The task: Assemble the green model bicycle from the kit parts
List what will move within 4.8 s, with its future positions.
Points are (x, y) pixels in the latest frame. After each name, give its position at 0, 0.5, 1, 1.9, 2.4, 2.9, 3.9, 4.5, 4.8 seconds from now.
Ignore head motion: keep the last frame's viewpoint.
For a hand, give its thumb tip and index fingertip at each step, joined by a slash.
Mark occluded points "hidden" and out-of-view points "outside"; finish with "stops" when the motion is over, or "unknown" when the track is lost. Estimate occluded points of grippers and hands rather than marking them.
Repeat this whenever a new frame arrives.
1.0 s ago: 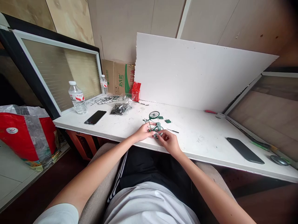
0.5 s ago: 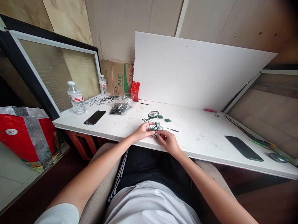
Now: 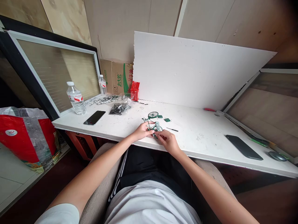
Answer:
green model bicycle: (155, 124) (155, 125) (155, 124) (157, 123) (156, 123) (155, 122) (142, 117) stops
left hand: (156, 132)/(155, 123) (156, 131)/(154, 123) (156, 131)/(155, 122) (156, 130)/(154, 121) (157, 136)/(155, 123) (156, 131)/(153, 122) (148, 121)/(140, 119) stops
right hand: (157, 135)/(154, 134) (157, 135)/(154, 134) (158, 135)/(154, 134) (157, 134)/(155, 133) (158, 134)/(155, 133) (160, 131)/(159, 131) (160, 122)/(158, 124) (158, 144)/(156, 139) (157, 146)/(155, 144)

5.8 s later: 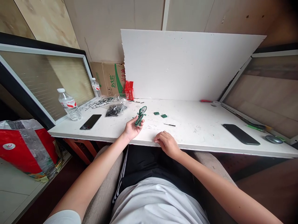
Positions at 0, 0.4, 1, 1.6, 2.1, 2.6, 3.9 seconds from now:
green model bicycle: (140, 116) (140, 117) (139, 118) (141, 119) (143, 119) (144, 119) (147, 120)
left hand: (139, 117)/(141, 118) (138, 116)/(141, 118) (136, 117)/(141, 118) (141, 121)/(140, 121) (143, 122)/(142, 117) (147, 126)/(143, 117) (152, 130)/(146, 118)

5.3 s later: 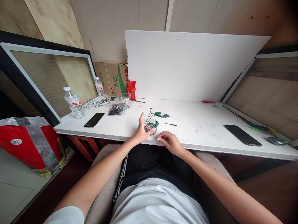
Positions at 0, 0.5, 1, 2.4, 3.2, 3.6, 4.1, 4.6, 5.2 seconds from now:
green model bicycle: (152, 121) (151, 120) (151, 119) (151, 119) (148, 118) (151, 120) (152, 121) (151, 122) (146, 118)
left hand: (155, 129)/(143, 113) (153, 125)/(151, 121) (149, 122)/(150, 122) (144, 121)/(147, 118) (149, 124)/(149, 120) (151, 126)/(150, 121) (153, 128)/(151, 122) (154, 130)/(150, 122) (151, 127)/(147, 119)
right hand: (158, 138)/(159, 140) (158, 137)/(159, 139) (160, 135)/(160, 137) (160, 136)/(160, 138) (160, 135)/(161, 137) (160, 135)/(160, 138) (162, 132)/(162, 135) (161, 132)/(162, 132) (166, 129)/(164, 131)

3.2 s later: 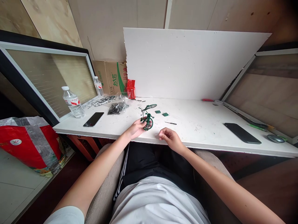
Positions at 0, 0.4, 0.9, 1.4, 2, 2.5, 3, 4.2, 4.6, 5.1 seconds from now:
green model bicycle: (148, 117) (150, 119) (151, 120) (151, 121) (146, 117) (136, 112) (136, 113) (138, 114) stops
left hand: (148, 122)/(149, 119) (150, 124)/(150, 119) (152, 127)/(150, 120) (153, 129)/(149, 121) (150, 126)/(146, 118) (141, 120)/(135, 113) (140, 120)/(137, 114) (141, 122)/(137, 114) stops
right hand: (160, 134)/(160, 136) (160, 133)/(160, 136) (162, 131)/(161, 134) (161, 131)/(161, 130) (165, 127)/(164, 130) (165, 126)/(163, 127) (170, 123)/(168, 126) (170, 126)/(172, 120) (168, 126)/(166, 122) (165, 126)/(164, 127)

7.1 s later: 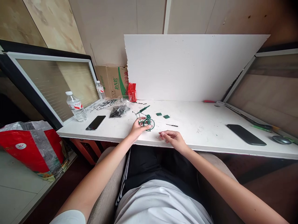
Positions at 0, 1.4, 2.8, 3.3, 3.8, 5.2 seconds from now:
right hand: (162, 133)/(159, 135) (157, 123)/(155, 124) (155, 130)/(156, 130) (153, 130)/(152, 132) stops

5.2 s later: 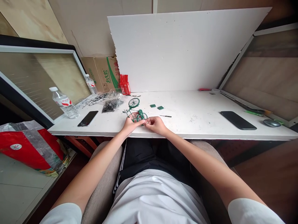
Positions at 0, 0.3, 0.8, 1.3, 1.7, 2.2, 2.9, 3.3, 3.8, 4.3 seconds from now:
left hand: (145, 121)/(140, 113) (145, 121)/(140, 113) (145, 120)/(141, 114) (145, 118)/(141, 114) (144, 117)/(142, 115) (144, 117)/(142, 115) (144, 117)/(142, 115) (144, 116)/(142, 116) stops

